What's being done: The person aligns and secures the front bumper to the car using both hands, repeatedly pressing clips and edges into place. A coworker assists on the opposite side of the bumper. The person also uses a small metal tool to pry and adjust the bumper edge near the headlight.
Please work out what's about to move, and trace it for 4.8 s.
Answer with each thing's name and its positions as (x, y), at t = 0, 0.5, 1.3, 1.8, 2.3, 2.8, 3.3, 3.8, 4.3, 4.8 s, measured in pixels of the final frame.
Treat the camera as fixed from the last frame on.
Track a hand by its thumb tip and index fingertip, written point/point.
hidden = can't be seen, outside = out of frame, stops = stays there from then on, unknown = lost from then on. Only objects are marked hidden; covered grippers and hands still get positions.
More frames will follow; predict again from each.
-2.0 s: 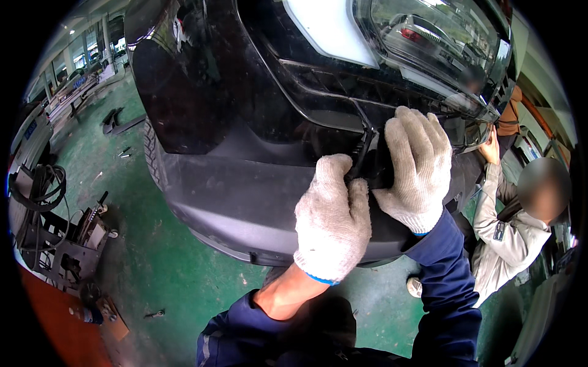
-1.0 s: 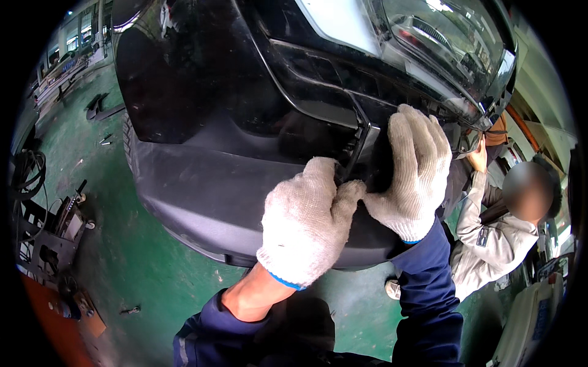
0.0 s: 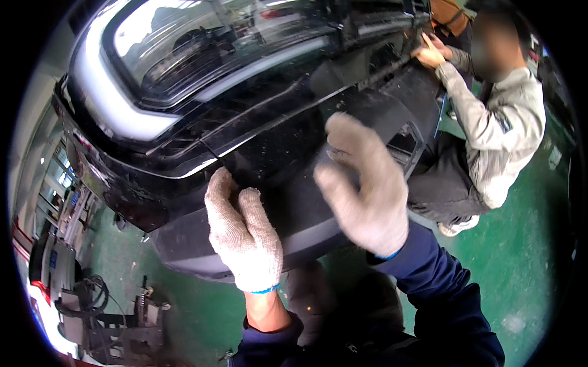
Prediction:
black front bumper: (271, 188) (281, 195) (278, 194) (286, 194) (276, 197) (279, 191) (270, 193) (279, 195) (267, 195) (266, 193)
left hand: (242, 193)/(221, 174) (253, 185)/(226, 177) (250, 189)/(225, 180) (240, 188)/(222, 177) (245, 186)/(224, 175) (248, 179)/(225, 171) (246, 181)/(227, 172) (241, 181)/(225, 173) (245, 192)/(229, 178) (247, 180)/(234, 180)
right hand: (323, 173)/(334, 126) (316, 137)/(322, 131) (321, 129)/(316, 122) (315, 113)/(294, 119) (308, 114)/(300, 117) (308, 112)/(301, 111) (307, 112)/(300, 115) (315, 150)/(308, 145) (300, 141)/(302, 152) (302, 132)/(287, 127)

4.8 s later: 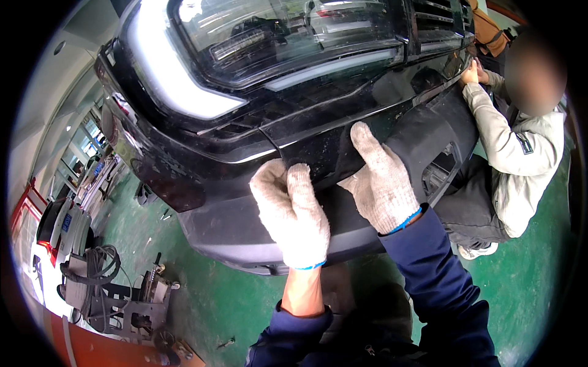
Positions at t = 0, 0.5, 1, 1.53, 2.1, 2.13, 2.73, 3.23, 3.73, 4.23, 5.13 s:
black front bumper: (317, 183) (323, 183) (321, 178) (319, 182) (336, 167) (331, 177) (337, 168) (323, 178) (324, 177) (297, 184) (304, 190)
flat metal pry tool: (414, 300) (414, 300) (414, 300) (414, 300) (414, 300) (414, 300) (414, 300) (417, 301) (444, 313) (522, 212) (411, 133)
left hand: (300, 167)/(286, 166) (301, 170)/(283, 165) (306, 179)/(287, 170) (306, 179)/(291, 169) (310, 167)/(283, 154) (305, 165)/(275, 153) (304, 159)/(278, 142) (296, 170)/(272, 157) (306, 170)/(281, 156) (308, 178)/(280, 159) (333, 183)/(294, 160)
right hand: (362, 129)/(345, 122) (359, 138)/(343, 133) (368, 134)/(369, 105) (387, 146)/(381, 117) (424, 305)/(437, 295) (418, 314)/(432, 303) (400, 315)/(412, 305) (408, 312)/(410, 309) (453, 310)/(444, 307) (502, 252)/(524, 188) (440, 171)/(427, 128)

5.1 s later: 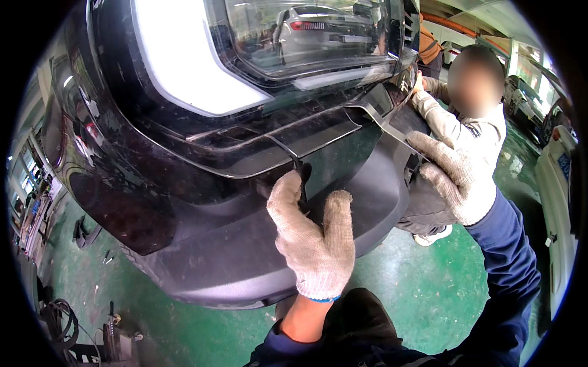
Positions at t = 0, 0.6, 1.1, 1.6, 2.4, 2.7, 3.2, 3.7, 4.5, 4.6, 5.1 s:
black front bumper: (308, 206) (290, 209) (327, 203) (311, 207) (311, 206) (308, 205) (304, 205) (303, 215) (303, 209) (304, 208) (316, 206)
flat metal pry tool: (404, 139) (387, 120) (454, 111) (445, 114) (421, 94) (414, 113) (410, 108) (415, 126) (377, 156) (371, 151) (365, 125)
left hand: (338, 194)/(291, 175) (328, 201)/(274, 178) (361, 201)/(316, 174) (332, 201)/(293, 177) (335, 203)/(287, 182) (338, 201)/(289, 181) (335, 203)/(287, 183) (332, 206)/(290, 184) (326, 206)/(290, 183) (328, 202)/(292, 182) (334, 213)/(302, 186)
right hand: (433, 168)/(420, 134) (421, 145)/(400, 118) (481, 120)/(470, 91) (539, 120)/(501, 87) (464, 70)/(453, 43) (498, 112)/(466, 50) (461, 101)/(445, 51) (468, 150)/(445, 72) (392, 270)/(397, 265) (382, 272)/(390, 270) (372, 250)/(391, 256)

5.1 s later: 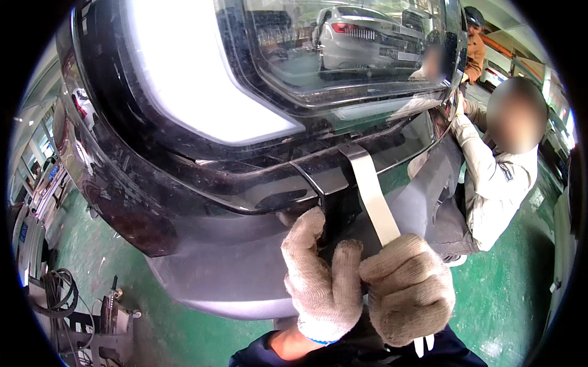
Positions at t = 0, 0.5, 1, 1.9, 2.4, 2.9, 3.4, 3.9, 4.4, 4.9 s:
black front bumper: (326, 239) (320, 236) (320, 238) (317, 238) (318, 239) (319, 237) (320, 237) (314, 237) (309, 233) (310, 234)
flat metal pry tool: (390, 235) (448, 206) (427, 154) (428, 206) (430, 169) (422, 231) (407, 236) (425, 190) (456, 254) (412, 322)
left hand: (344, 248)/(315, 216) (336, 243)/(313, 209) (336, 246)/(312, 213) (336, 245)/(311, 212) (337, 244)/(312, 211) (337, 243)/(312, 212) (334, 241)/(312, 210) (334, 241)/(307, 208) (327, 233)/(304, 202) (332, 237)/(296, 202)
right hand: (371, 307)/(391, 311) (488, 249)/(467, 234) (521, 121)/(500, 148) (466, 226)/(428, 168) (498, 161)/(436, 114) (468, 267)/(433, 215) (457, 331)/(434, 280) (496, 219)/(475, 182) (499, 306)/(504, 269) (417, 304)/(411, 305)

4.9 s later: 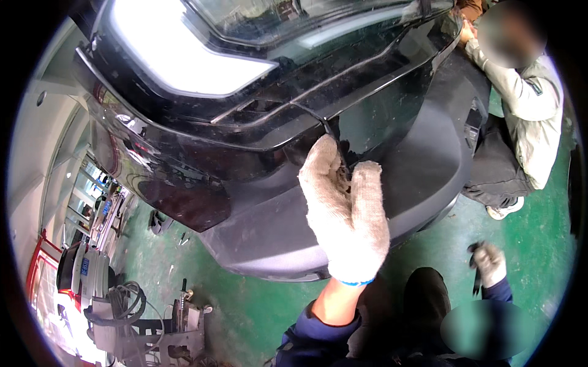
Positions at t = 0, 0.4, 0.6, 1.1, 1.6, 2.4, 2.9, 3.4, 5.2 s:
black front bumper: (345, 170) (349, 184) (356, 188) (359, 185) (368, 174) (355, 168) (357, 167) (355, 170) (359, 183)
flat metal pry tool: (478, 272) (466, 317) (475, 348) outside (434, 351) (416, 357) (396, 353) (457, 253) (431, 275)
left hand: (365, 167)/(325, 142) (369, 196)/(343, 179) (378, 199)/(356, 183) (334, 182)/(319, 176) (342, 180)/(325, 164) (352, 196)/(314, 156) (341, 198)/(310, 158) (336, 206)/(322, 160) (387, 199)/(347, 166)
right hand: (480, 250)/(475, 254) (460, 327)/(463, 327) (470, 360)/(472, 359) (432, 365)/(440, 359) (430, 353)/(434, 350) (415, 361)/(416, 358) (398, 356)/(394, 360) (464, 246)/(461, 230) (412, 102)/(412, 105)

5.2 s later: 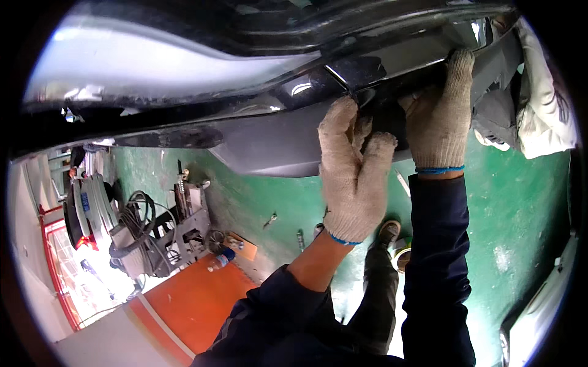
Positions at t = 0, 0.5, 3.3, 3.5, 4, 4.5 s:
black front bumper: (358, 119) (345, 113) (348, 107) (345, 110) (341, 89) (341, 92)
left hand: (381, 145)/(350, 103) (310, 190)/(303, 149) unknown
right hand: (436, 59)/(432, 47) (456, 53)/(438, 40) (422, 67)/(437, 38) (432, 47)/(415, 33) (431, 23)/(409, 19) (449, 16)/(416, 16)

